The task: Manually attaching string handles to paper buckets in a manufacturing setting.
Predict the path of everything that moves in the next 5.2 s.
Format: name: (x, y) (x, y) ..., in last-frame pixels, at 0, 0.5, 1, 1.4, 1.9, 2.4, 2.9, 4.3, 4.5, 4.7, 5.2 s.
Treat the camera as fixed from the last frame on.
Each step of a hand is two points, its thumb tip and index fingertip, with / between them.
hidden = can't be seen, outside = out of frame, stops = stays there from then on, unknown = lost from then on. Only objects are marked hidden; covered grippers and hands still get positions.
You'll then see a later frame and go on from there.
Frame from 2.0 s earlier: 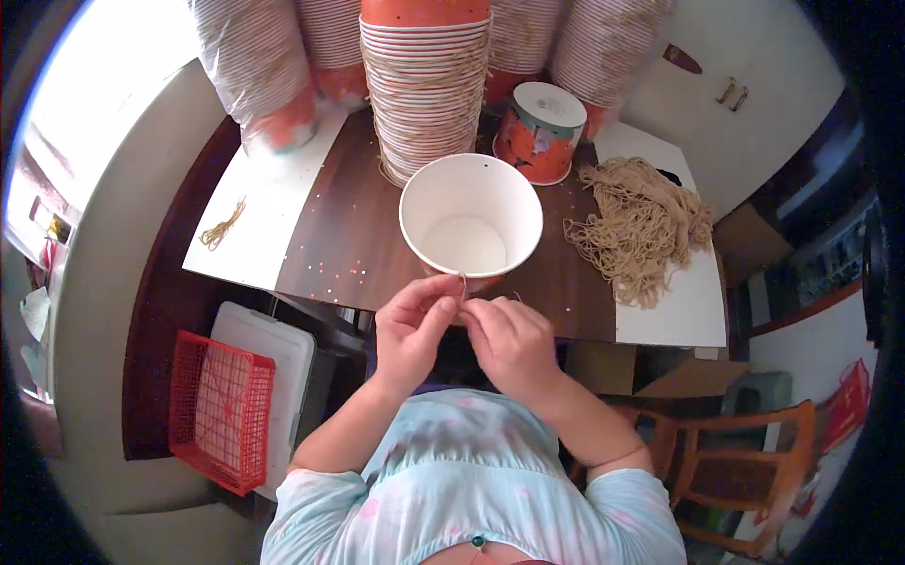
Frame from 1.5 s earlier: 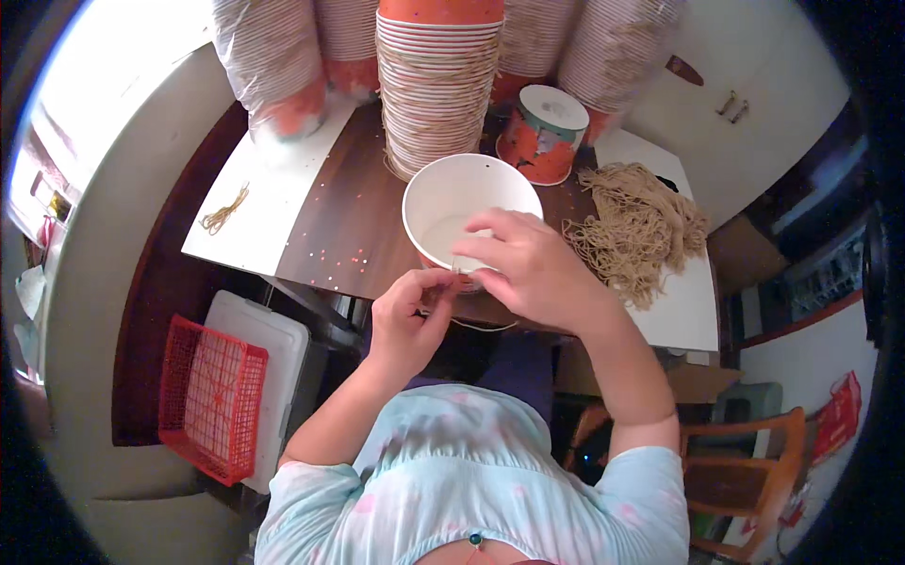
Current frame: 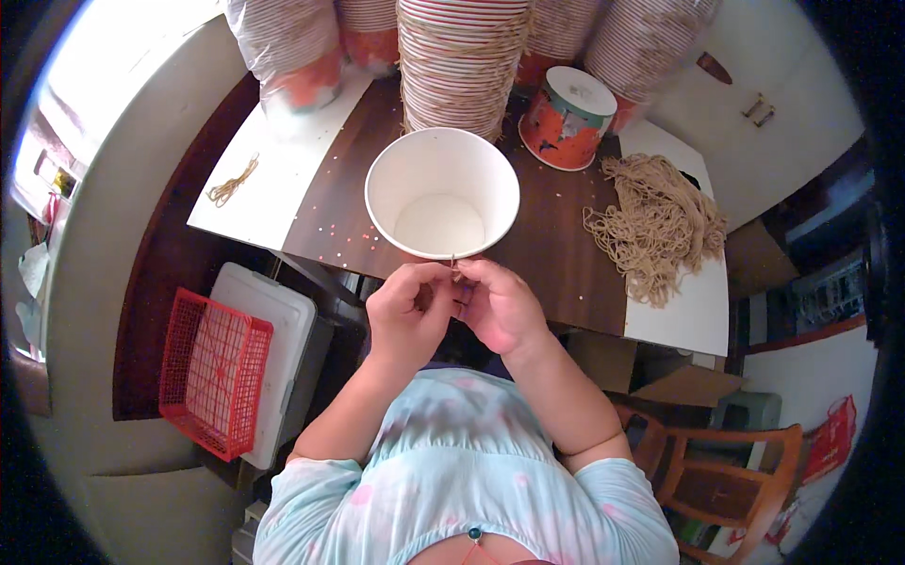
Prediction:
orange paper bucket with white interior: (443, 199) (443, 196) (422, 209) (425, 204) (509, 226) (537, 209) (537, 209) (537, 209) (537, 209) (537, 209) (534, 219)
piece of tan twine: (454, 267) (455, 266) (465, 276) (486, 304) (448, 264) (455, 241) (474, 248) (487, 262) (495, 269) (492, 264) (542, 250)
left hand: (445, 282)/(443, 272) (437, 282)/(436, 277) (453, 310)/(459, 306) (477, 361)/(484, 356) (319, 273)/(325, 297) (478, 196)/(496, 231) (468, 250)/(477, 267) (478, 249)/(479, 261) (488, 266)/(493, 278) (487, 267)/(491, 274) (456, 208)/(459, 197)
right hand: (467, 261)/(452, 260) (478, 256)/(466, 258) (490, 265)/(501, 242) (473, 260)/(475, 251) (583, 269)/(579, 251) (481, 238)/(469, 198) (502, 245)/(498, 206) (504, 262)/(509, 250) (508, 274)/(509, 262) (507, 277)/(506, 263) (501, 203)/(503, 205)

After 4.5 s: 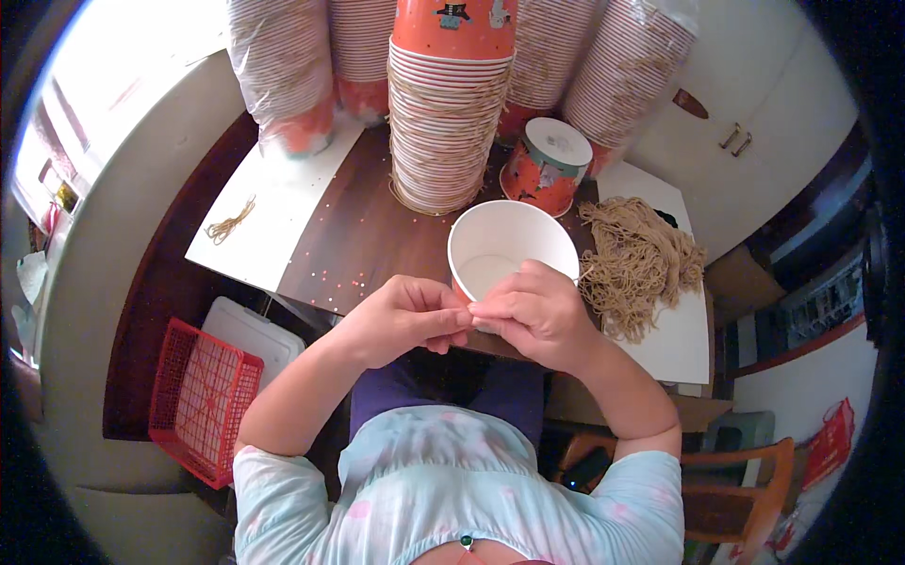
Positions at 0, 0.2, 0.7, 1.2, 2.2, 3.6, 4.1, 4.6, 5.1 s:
orange paper bucket with white interior: (511, 260) (511, 260) (510, 268) (507, 268) (516, 279) (497, 309) (438, 276) stops
piece of tan twine: (471, 316) (469, 312) (517, 296) (513, 294) (464, 316) (461, 363) (442, 346) (430, 307) (443, 308)
left hand: (465, 314)/(470, 325) (464, 315)/(468, 321) (438, 261)/(440, 250) (437, 243)/(443, 234) (431, 309)/(439, 313) (441, 366)/(444, 362) (441, 353)/(444, 351) (434, 355)/(431, 347) (439, 354)/(442, 344)
right hand: (483, 321)/(483, 311) (482, 324)/(481, 312) (479, 254)/(481, 255) (465, 242)/(468, 245) (502, 353)/(501, 312) (468, 388)/(471, 378) (459, 360)/(455, 346) (467, 341)/(448, 342) (466, 336)/(453, 336)

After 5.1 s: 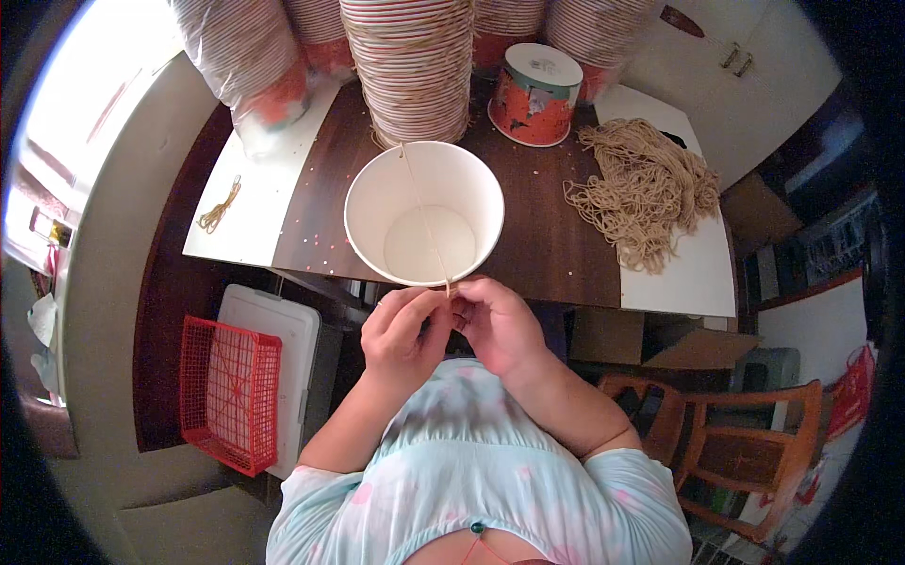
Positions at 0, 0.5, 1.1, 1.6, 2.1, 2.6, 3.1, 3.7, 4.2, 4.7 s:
orange paper bucket with white interior: (424, 215) (420, 202) (449, 204) (447, 206) (450, 209) outside outside outside stops
orange paper bucket with white interior: (534, 95) (534, 95) (534, 95) (534, 95) (534, 95) (534, 95) (534, 95) (538, 68) (457, 180) (457, 192)
piece of tan twine: (436, 251) (419, 253) (452, 265) (444, 215) (418, 242) hidden hidden hidden hidden hidden
left hand: (437, 303)/(437, 291) (429, 285)/(430, 284) (456, 296)/(446, 297) (429, 249)/(425, 252) (305, 227)/(325, 207) outside outside (470, 160)/(435, 124) (460, 250)/(467, 241) (468, 276)/(480, 240)
right hand: (466, 279)/(452, 281) (456, 284)/(459, 267) (454, 302)/(464, 289) (454, 285)/(458, 272) (490, 168)/(491, 153) outside outside (572, 99)/(590, 86) (613, 231)/(612, 229) (565, 178)/(574, 178)

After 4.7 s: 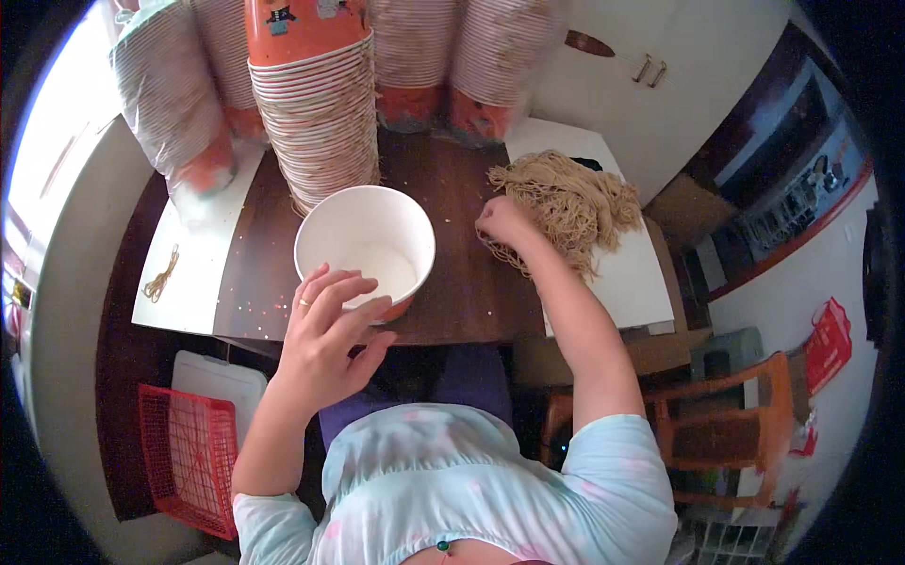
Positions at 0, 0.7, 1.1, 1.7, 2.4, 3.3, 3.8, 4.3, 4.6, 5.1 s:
orange paper bucket with white interior: (365, 254) (365, 254) (365, 254) (365, 254) (365, 254) (388, 280) (440, 297) (445, 292) stops
piece of tan twine: hidden (473, 137) (434, 288) (429, 352) (413, 355) (456, 334) (426, 294) (402, 261) stops
left hand: (379, 333)/(381, 300) (470, 170)/(471, 173) (423, 263)/(419, 289) (390, 315)/(416, 343) (405, 362)/(408, 366) (387, 226)/(392, 220) (370, 282)/(369, 267) (378, 279)/(378, 268) stops
right hand: (476, 220)/(485, 218) (535, 58)/(524, 70) (472, 244)/(455, 171) (427, 336)/(420, 322) (423, 358)/(424, 351) (460, 299)/(463, 298) (398, 264)/(405, 262) stops

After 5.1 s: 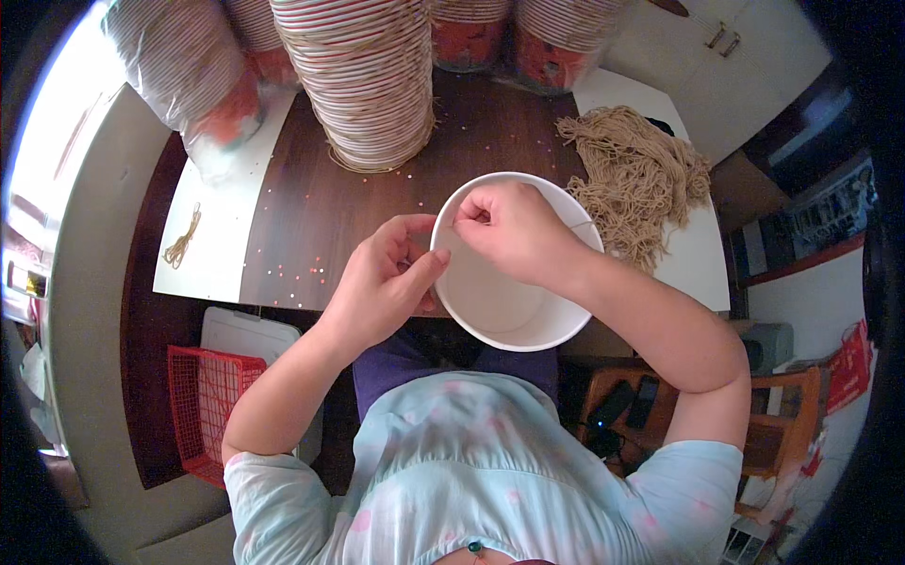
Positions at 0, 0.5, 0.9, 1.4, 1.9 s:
orange paper bucket with white interior: (516, 261) (524, 259) (523, 244) (517, 240) (478, 173)
piece of tan twine: (474, 223) (581, 227) (579, 205) (471, 237) (433, 244)
left hand: (444, 251)/(440, 231) (441, 246)/(447, 232) (439, 223)/(448, 219) (416, 240)/(417, 244) (407, 265)/(412, 259)
right hand: (464, 224)/(469, 229) (459, 227)/(465, 233) (454, 222)/(457, 228) (472, 296)/(484, 208) (495, 248)/(501, 229)

